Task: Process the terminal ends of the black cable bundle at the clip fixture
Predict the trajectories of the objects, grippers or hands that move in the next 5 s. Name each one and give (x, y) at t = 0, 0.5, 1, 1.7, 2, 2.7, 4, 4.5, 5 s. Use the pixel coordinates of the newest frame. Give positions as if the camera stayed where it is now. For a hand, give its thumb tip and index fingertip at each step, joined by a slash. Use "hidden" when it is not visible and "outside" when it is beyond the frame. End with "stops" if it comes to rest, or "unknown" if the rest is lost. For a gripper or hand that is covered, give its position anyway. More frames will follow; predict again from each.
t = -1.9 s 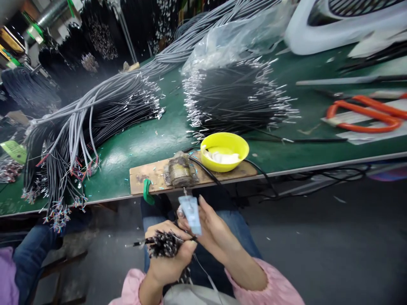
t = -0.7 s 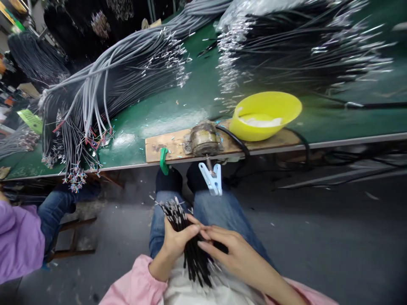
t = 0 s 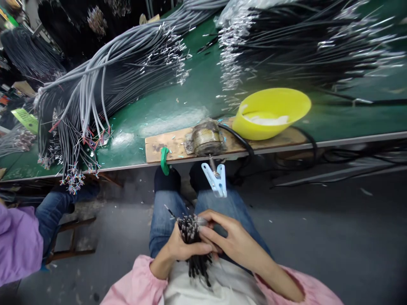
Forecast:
bundle of short black cables: (194, 244) (200, 245) (194, 241) (196, 235) (194, 239) (180, 218) (194, 226) (198, 230) (197, 231)
left hand: (218, 248)/(214, 254) (228, 253)/(223, 254) (212, 233)/(205, 239) (208, 215)/(204, 225) (210, 222)/(206, 234) (207, 217)/(203, 218) (217, 218)/(198, 211) (217, 215)/(213, 233) (223, 216)/(210, 231)
right hand: (196, 225)/(198, 226) (204, 214)/(204, 213) (207, 210)/(207, 210) (215, 208)/(214, 222) (208, 215)/(212, 227) (220, 172)/(213, 190) (209, 202)/(205, 214) (215, 202)/(210, 217) (210, 203)/(209, 212)

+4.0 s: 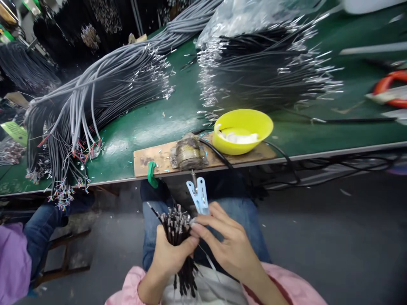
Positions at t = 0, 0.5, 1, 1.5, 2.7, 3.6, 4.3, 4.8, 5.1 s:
bundle of short black cables: (181, 245) (184, 249) (183, 251) (172, 242) (165, 231) (173, 236) (168, 237) (170, 225) (170, 222)
left hand: (202, 235)/(185, 227) (200, 233)/(200, 251) (205, 236)/(196, 250) (189, 225)/(182, 234) (198, 230)/(194, 232) (191, 225)/(192, 237) (203, 235)/(200, 237) (200, 220)/(198, 228) (202, 215)/(198, 228)
right hand: (194, 219)/(191, 231) (199, 219)/(196, 234) (194, 221)/(194, 230) (210, 228)/(207, 238) (202, 177)/(191, 192) (204, 221)/(192, 215) (204, 184)/(194, 198) (201, 174)/(185, 190) (200, 175)/(182, 192)

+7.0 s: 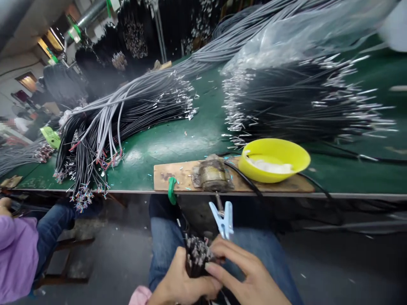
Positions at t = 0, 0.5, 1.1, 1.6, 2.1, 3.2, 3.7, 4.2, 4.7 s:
bundle of short black cables: (199, 264) (206, 292) (213, 262) (197, 270) (204, 266) (204, 263) (199, 256) (194, 252) (199, 252)
left hand: (221, 282)/(209, 265) (234, 300)/(224, 290) (214, 219)/(219, 212) (212, 257)/(219, 260) (224, 271)/(211, 258) (222, 255)/(211, 255) (226, 258)/(217, 260) (229, 254)/(218, 254) (229, 251)/(218, 253)
right hand: (204, 254)/(211, 269) (209, 262)/(221, 280) (347, 189)/(336, 183) (253, 176)/(271, 173) (209, 245)/(213, 253) (225, 241)/(228, 253) (234, 249)/(229, 259) (228, 201)/(213, 211) (237, 202)/(210, 212)

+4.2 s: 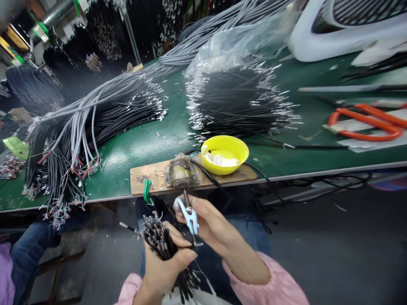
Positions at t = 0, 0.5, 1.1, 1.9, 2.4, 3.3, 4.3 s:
bundle of short black cables: (167, 253) (172, 252) (178, 266) (168, 279) (180, 283) (169, 258) (169, 250)
left hand: (195, 249)/(188, 250) (196, 245)/(188, 249) (196, 271)/(179, 256) (189, 267)/(174, 262) (186, 258)/(187, 269) (199, 257)/(189, 252) (194, 246)/(186, 245)
right hand: (188, 200)/(180, 210) (200, 198)/(180, 210) (185, 253)/(181, 252) (182, 250)/(187, 267) (201, 249)/(192, 256) (197, 225)/(199, 233) (198, 203)/(185, 214)

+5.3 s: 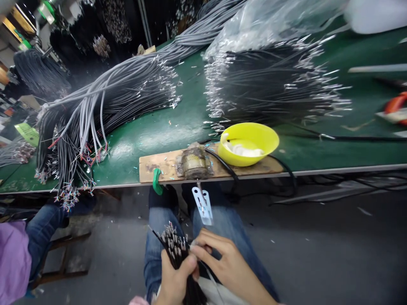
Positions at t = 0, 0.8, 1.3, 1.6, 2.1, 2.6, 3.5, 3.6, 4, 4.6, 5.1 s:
bundle of short black cables: (182, 264) (181, 258) (180, 258) (180, 259) (178, 257) (176, 258) (175, 253) (175, 249) (170, 243) (180, 245) (180, 244)
left hand: (196, 253)/(187, 266) (193, 249)/(188, 256) (192, 247)/(184, 254) (191, 246)/(183, 254) (188, 237)/(180, 251) (188, 240)/(180, 253) (196, 248)/(187, 247) (200, 250)/(190, 247) (198, 242)/(188, 242) (193, 233)/(189, 242) (191, 232)/(189, 241)
right hand: (189, 239)/(201, 261) (196, 234)/(196, 256) (192, 234)/(194, 244) (195, 234)/(199, 251) (198, 240)/(198, 255) (193, 236)/(193, 251) (206, 244)/(201, 249) (205, 238)/(202, 245) (214, 209)/(209, 227) (204, 223)/(208, 240) (197, 226)/(198, 236)

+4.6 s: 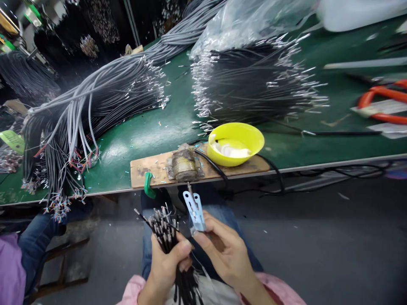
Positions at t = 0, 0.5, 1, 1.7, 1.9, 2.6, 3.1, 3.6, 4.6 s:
bundle of short black cables: (174, 252) (174, 252) (163, 248) (167, 239) (166, 242) (174, 274) (181, 274) (173, 267) (177, 272)
left hand: (186, 240)/(183, 248) (185, 238)/(184, 246) (196, 248)/(197, 249) (199, 236)/(204, 244) (195, 240)/(196, 241) (190, 264)/(188, 260) (199, 264)/(189, 261) (182, 244)/(181, 252) (182, 242)/(180, 261)
right hand: (196, 229)/(201, 246) (190, 232)/(192, 242) (193, 193)/(200, 210) (196, 186)/(182, 197) (198, 192)/(190, 205) (186, 241)/(185, 251) (183, 245)/(198, 266) (182, 236)/(186, 249) (188, 237)/(186, 253)

